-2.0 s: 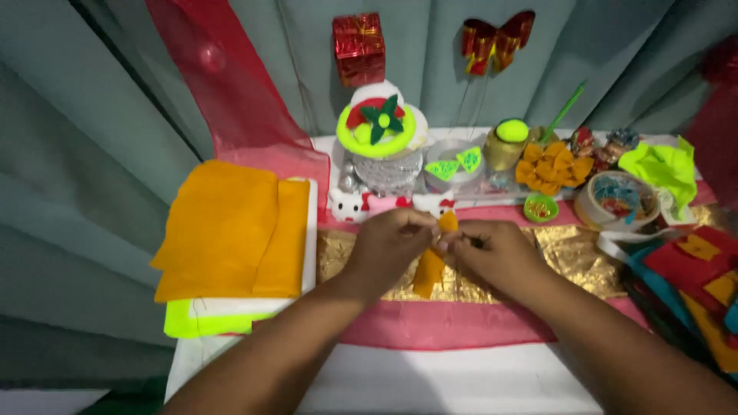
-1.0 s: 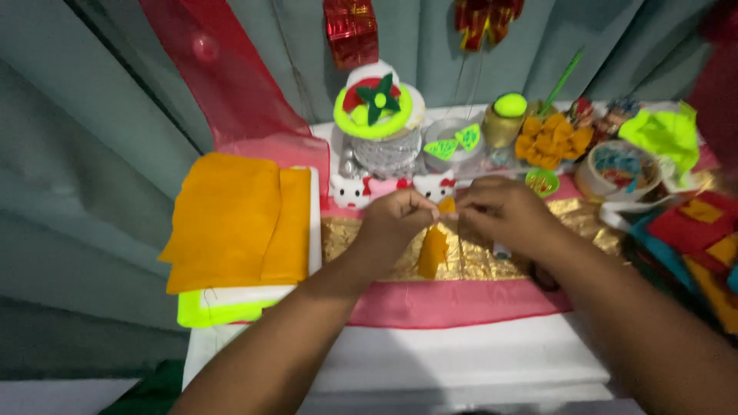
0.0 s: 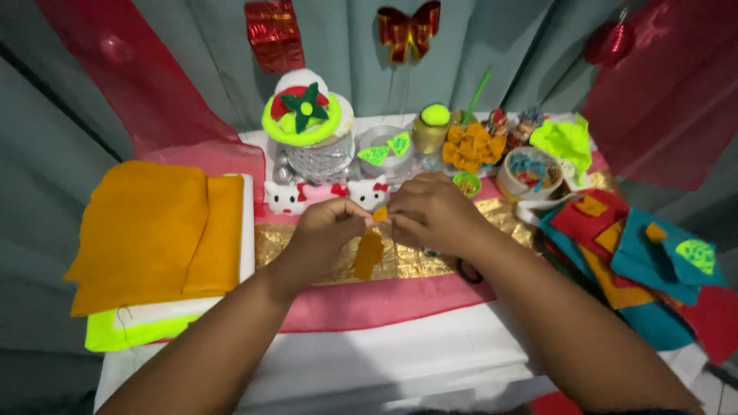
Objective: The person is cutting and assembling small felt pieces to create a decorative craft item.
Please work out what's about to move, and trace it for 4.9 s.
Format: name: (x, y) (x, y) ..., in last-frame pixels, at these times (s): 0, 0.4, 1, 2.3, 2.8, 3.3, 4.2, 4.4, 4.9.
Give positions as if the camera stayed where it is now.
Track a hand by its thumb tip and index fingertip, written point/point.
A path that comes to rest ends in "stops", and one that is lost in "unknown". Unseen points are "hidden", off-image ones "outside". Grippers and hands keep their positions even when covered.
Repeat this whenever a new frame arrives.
small orange felt bow with thread: (378, 216) (377, 208) (381, 220) (373, 212) (380, 221) (379, 217) (359, 202) (363, 209) (378, 226)
left hand: (365, 221)/(373, 217) (363, 215)/(371, 207) (364, 221)/(372, 216) (360, 212)/(367, 215) (369, 228)/(370, 232) (367, 224)/(376, 219) (352, 208)/(353, 204) (361, 208)/(364, 215) (374, 228)/(378, 228)
right hand: (390, 219)/(389, 215) (391, 216)/(388, 210) (393, 211)/(386, 207) (394, 229)/(389, 233) (385, 233)/(385, 231) (387, 227)/(385, 225) (419, 174)/(419, 174) (411, 191)/(412, 190) (405, 195)/(407, 194)

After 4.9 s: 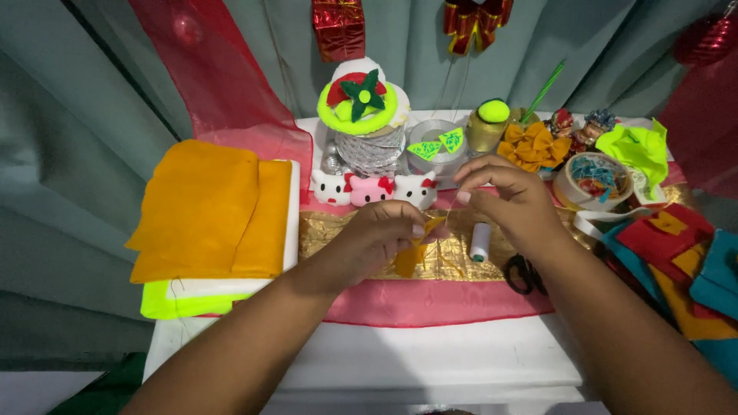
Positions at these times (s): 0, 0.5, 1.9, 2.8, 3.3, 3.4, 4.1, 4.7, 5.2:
small orange felt bow with thread: (431, 226) (442, 234) (440, 213) (427, 206) (433, 202) (435, 207) (427, 217) (428, 194) (422, 199)
left hand: (427, 228)/(431, 228) (428, 237)/(434, 235) (426, 219)/(427, 214) (416, 213)/(412, 218) (420, 209)/(420, 211) (423, 212)/(423, 213) (420, 215)/(413, 219) (415, 204)/(415, 204) (416, 204)/(420, 202)
right hand: (459, 195)/(461, 195) (453, 202)/(452, 200) (443, 208)/(429, 205) (429, 221)/(428, 216) (433, 210)/(431, 213) (437, 205)/(433, 208) (431, 218)/(428, 213) (425, 204)/(425, 207) (430, 201)/(429, 202)

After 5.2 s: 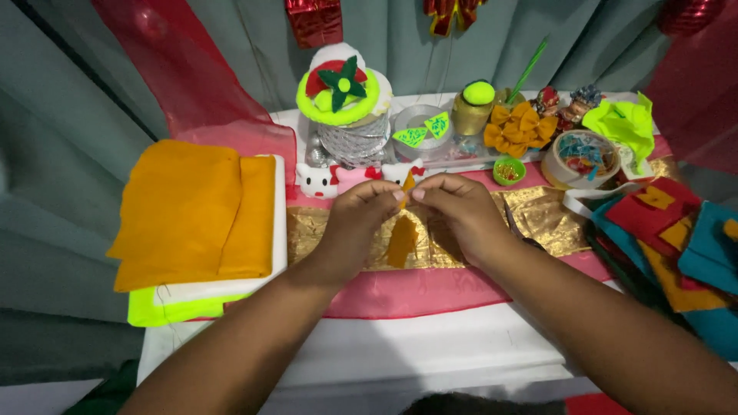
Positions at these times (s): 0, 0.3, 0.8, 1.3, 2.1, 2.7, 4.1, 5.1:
left hand: (402, 194)/(405, 191) (401, 197)/(404, 193) (399, 202)/(398, 203) (402, 207)/(403, 204) (406, 198)/(408, 192) (409, 197)/(409, 190) (412, 202)/(408, 194) (413, 206)/(414, 195)
right hand: (416, 189)/(414, 191) (412, 190)/(411, 192) (431, 200)/(426, 191) (445, 191)/(440, 189) (439, 189)/(419, 185) (423, 200)/(418, 195) (423, 198)/(423, 197) (428, 196)/(421, 190)

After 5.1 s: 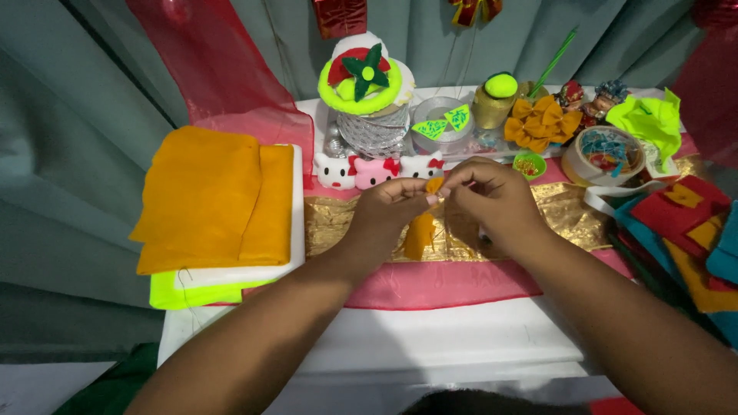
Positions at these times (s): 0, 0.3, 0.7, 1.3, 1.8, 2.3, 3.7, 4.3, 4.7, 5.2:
small orange felt bow with thread: (435, 189) (435, 191) (437, 192) (433, 196) (430, 196) (435, 201) (438, 210) (438, 211) (436, 205) (435, 205)
left hand: (434, 198)/(435, 187) (434, 199)/(433, 177) (434, 201)/(432, 177) (434, 193)/(430, 172) (436, 201)/(431, 171) (433, 203)/(439, 188) stops
right hand: (450, 188)/(443, 182) (454, 196)/(446, 189) (451, 192)/(445, 187) (450, 195)/(444, 193) (447, 198)/(442, 197) (452, 193)/(446, 189) (444, 194)/(439, 182) (444, 194)/(440, 188) (448, 187)/(437, 185) (451, 181)/(447, 168)

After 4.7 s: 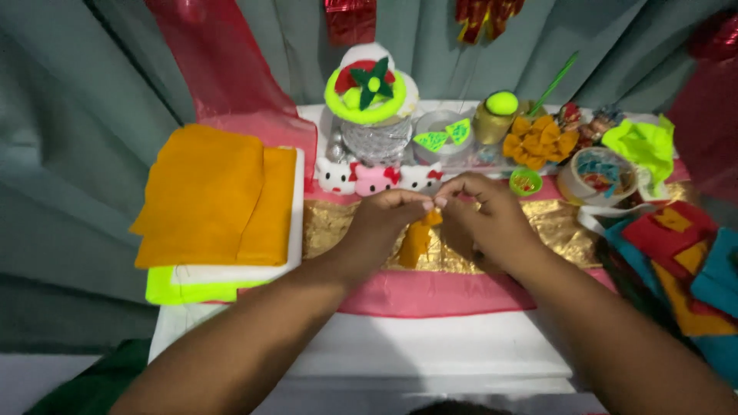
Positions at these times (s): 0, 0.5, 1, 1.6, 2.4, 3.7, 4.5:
small orange felt bow with thread: (432, 216) (432, 216) (431, 220) (434, 215) (437, 229) (439, 235) (434, 231)
left hand: (428, 204)/(432, 200) (426, 206)/(432, 201) (424, 206)/(429, 206) (428, 206)/(434, 207) (434, 217)/(438, 218) (435, 222)/(441, 221) (434, 221)/(435, 219)
right hand: (445, 199)/(435, 196) (448, 194)/(445, 180) (440, 203)/(438, 197) (445, 200)/(441, 192) (439, 214)/(434, 212) (442, 218)/(436, 208) (438, 213)/(434, 204)

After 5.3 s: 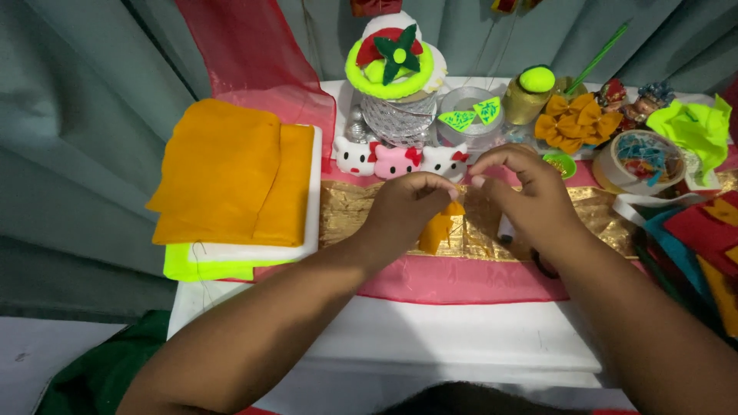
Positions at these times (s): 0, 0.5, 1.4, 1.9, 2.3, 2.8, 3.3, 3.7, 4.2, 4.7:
small orange felt bow with thread: (454, 207) (454, 206) (453, 204) (457, 205) (453, 206) (459, 205) (445, 193) (448, 196) (448, 201) (450, 215)
left hand: (449, 191)/(455, 191) (446, 192)/(453, 190) (447, 190)/(452, 189) (451, 193)/(457, 191) (448, 193)/(455, 191) (458, 196)/(461, 194) (441, 183)/(448, 180) (439, 186)/(447, 185) (443, 191)/(450, 192) (449, 199)/(451, 205)
right hand: (474, 181)/(471, 171) (460, 191)/(460, 184) (463, 184)/(463, 182) (477, 181)/(479, 171) (469, 189)/(464, 187) (490, 171)/(486, 166) (471, 187)/(463, 175) (465, 185)/(457, 173) (461, 189)/(465, 185) (464, 193)/(465, 191)

